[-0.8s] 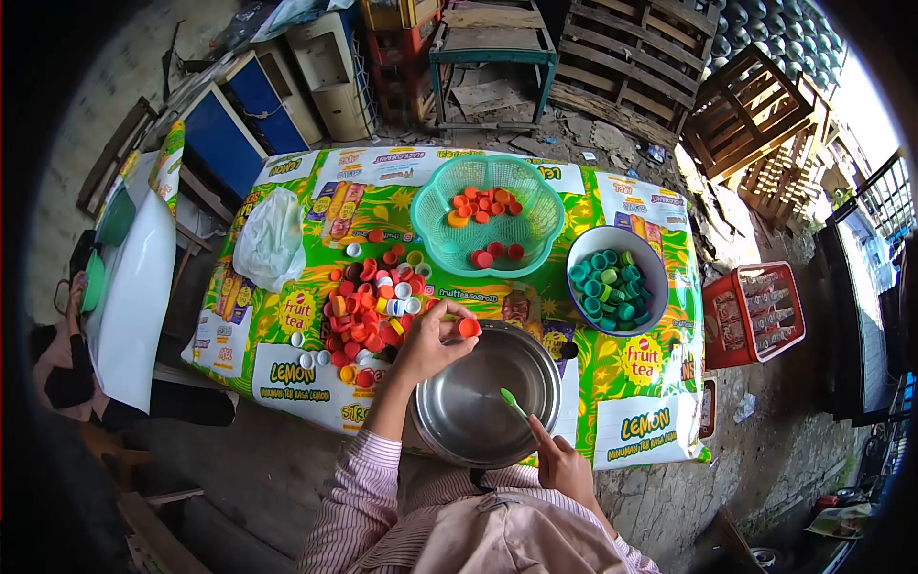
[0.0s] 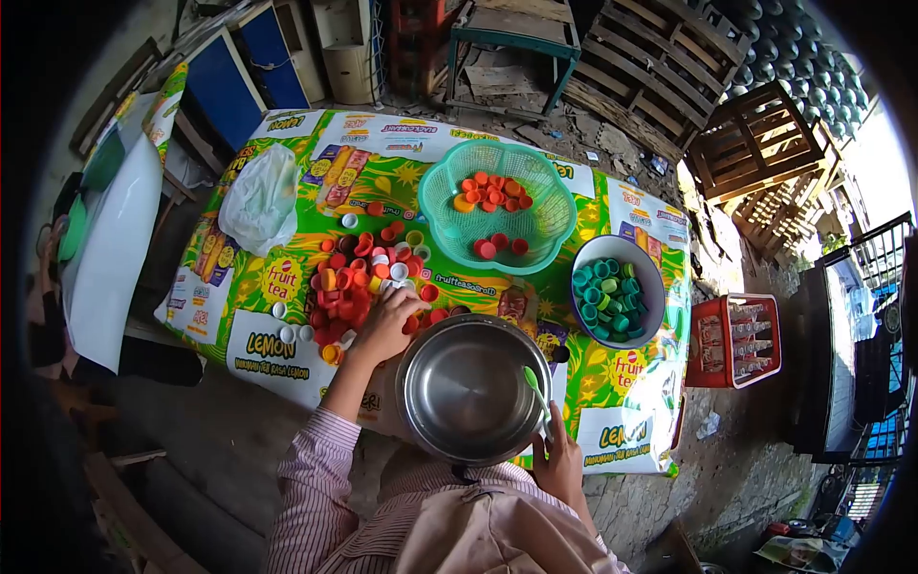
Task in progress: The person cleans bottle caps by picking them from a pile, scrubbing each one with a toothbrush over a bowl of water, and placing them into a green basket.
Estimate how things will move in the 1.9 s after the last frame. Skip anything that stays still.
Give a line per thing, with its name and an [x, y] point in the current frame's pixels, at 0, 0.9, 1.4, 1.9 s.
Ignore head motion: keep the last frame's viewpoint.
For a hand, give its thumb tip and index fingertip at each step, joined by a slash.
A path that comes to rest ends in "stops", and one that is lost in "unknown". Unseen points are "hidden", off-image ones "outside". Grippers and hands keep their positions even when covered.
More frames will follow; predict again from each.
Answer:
green and white toothbrush: [539, 397] [540, 406] [554, 421] [552, 424]
orange bottle cap: hidden [386, 358] [473, 410] [473, 408]
left hand: [420, 326]/[426, 309] [385, 370]/[377, 345] [470, 413]/[488, 363] [471, 415]/[485, 365]
right hand: [535, 438]/[556, 403] [523, 447]/[547, 416] [536, 459]/[563, 430] [536, 462]/[560, 435]

